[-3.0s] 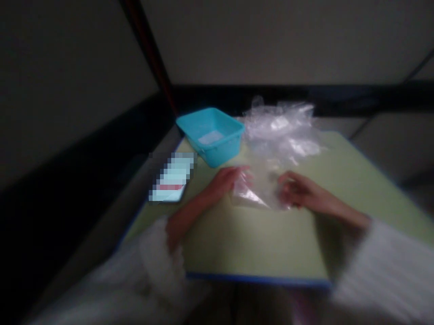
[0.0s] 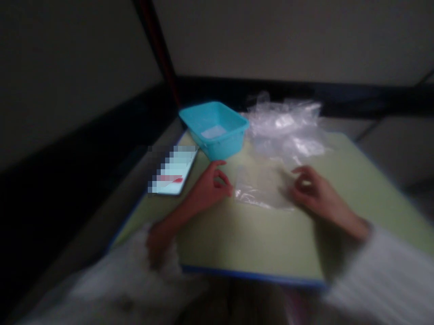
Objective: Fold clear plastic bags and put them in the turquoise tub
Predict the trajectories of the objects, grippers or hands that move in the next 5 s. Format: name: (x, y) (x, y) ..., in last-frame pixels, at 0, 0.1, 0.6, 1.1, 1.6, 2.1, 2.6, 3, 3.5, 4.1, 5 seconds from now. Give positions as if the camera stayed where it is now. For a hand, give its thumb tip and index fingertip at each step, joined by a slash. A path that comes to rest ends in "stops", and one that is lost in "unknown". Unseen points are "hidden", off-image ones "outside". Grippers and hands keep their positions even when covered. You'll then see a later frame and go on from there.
left hand: (233, 189)/(227, 167) (235, 193)/(228, 168) (242, 203)/(236, 171) (241, 210)/(234, 169) (239, 197)/(244, 183) (243, 209)/(242, 179) (237, 197)/(236, 172) (229, 183)/(232, 173) (234, 186)/(234, 168) (231, 177)/(223, 164) (241, 195)/(231, 175)
right hand: (287, 190)/(292, 176) (289, 198)/(293, 182) (290, 205)/(290, 186) (288, 207)/(286, 192) (264, 254)/(250, 216) (264, 254)/(249, 219) (265, 245)/(252, 217) (271, 196)/(262, 196) (246, 172)/(235, 169) (242, 164)/(242, 168) (237, 169)/(237, 173)

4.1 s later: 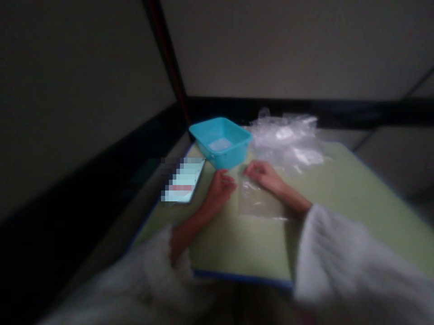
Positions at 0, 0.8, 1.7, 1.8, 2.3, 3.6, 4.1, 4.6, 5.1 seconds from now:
left hand: (237, 185)/(228, 173) (246, 203)/(236, 184) (240, 203)/(228, 186) (239, 203)/(227, 186) (244, 198)/(249, 188) (285, 254)/(289, 214) (290, 266)/(293, 219) (288, 260)/(285, 212) (284, 256)/(285, 211)
right hand: (246, 173)/(247, 177) (242, 178)/(242, 182) (242, 182)/(241, 182) (242, 182)/(241, 183) (259, 176)/(252, 172) (304, 204)/(287, 203) (302, 204)/(288, 205) (293, 214)/(299, 209) (290, 221)/(292, 213)

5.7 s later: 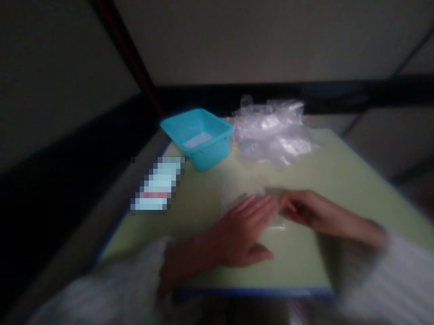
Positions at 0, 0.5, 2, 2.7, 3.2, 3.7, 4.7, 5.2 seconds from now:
left hand: (277, 263)/(279, 212) (282, 279)/(284, 224) (271, 256)/(278, 213) (241, 222)/(243, 185) (237, 234)/(240, 185) (244, 239)/(235, 230) (244, 240)/(237, 228) (239, 221)/(237, 224)
right hand: (286, 213)/(284, 212) (292, 203)/(275, 198) (293, 199)/(275, 192) (265, 221)/(258, 184) (272, 231)/(263, 185) (285, 231)/(287, 227) (290, 222)/(286, 227) (292, 203)/(288, 207)

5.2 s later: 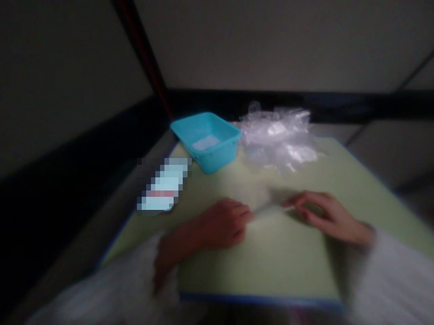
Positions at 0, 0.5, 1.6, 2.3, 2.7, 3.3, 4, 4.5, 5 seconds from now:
clear plastic bag: (264, 205) (274, 202) (263, 214) (265, 215) (265, 216) (264, 215) (263, 215) (260, 212) (262, 212)
left hand: (243, 226)/(242, 229) (249, 206)/(243, 215) (233, 189)/(231, 184) (252, 209)/(254, 187) (255, 212)/(256, 184) (247, 209)/(248, 181) (235, 194)/(239, 177) (236, 193)/(239, 180) (237, 194)/(243, 182)
right hand: (299, 210)/(295, 213) (307, 189)/(307, 193) (286, 185)/(286, 185) (271, 210)/(261, 192) (269, 211)/(260, 193) (284, 202)/(274, 192) (290, 195)/(282, 191) (293, 200)/(282, 200) (294, 200)/(289, 202)

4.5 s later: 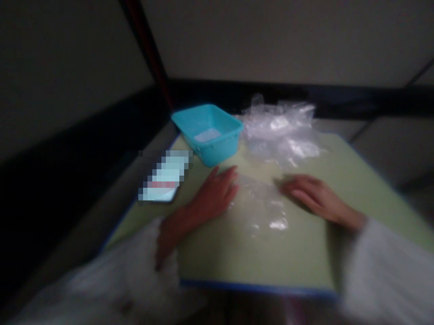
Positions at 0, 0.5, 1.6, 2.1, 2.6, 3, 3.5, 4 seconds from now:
left hand: (236, 187)/(240, 174) (237, 187)/(244, 176) (234, 182)/(239, 178) (230, 177)/(235, 176) (232, 185)/(231, 171) (232, 189)/(230, 170) (234, 187)/(231, 169) (270, 223)/(262, 185)
right hand: (293, 195)/(282, 195) (294, 195)/(289, 197) (291, 214)/(289, 220) (281, 225)/(267, 181) (272, 213)/(264, 178) (266, 213)/(262, 178) stops

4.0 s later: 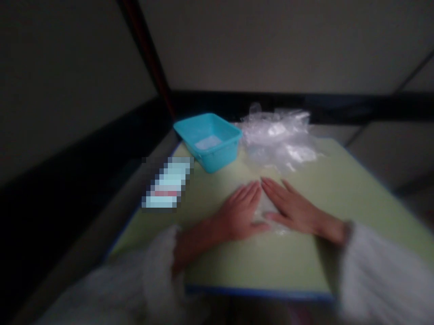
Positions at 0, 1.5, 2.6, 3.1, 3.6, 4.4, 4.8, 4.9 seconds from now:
left hand: (271, 227)/(262, 190) (264, 242)/(260, 197) (252, 194)/(256, 199) (238, 186)/(239, 196) (246, 190)/(248, 200) (240, 192)/(244, 200) stops
right hand: (266, 219)/(261, 184) (278, 226)/(268, 189) (279, 195)/(274, 203) (286, 195)/(284, 205) (292, 235)/(291, 239) (291, 235)/(296, 244) (298, 233)/(288, 237) (298, 233)/(290, 238)

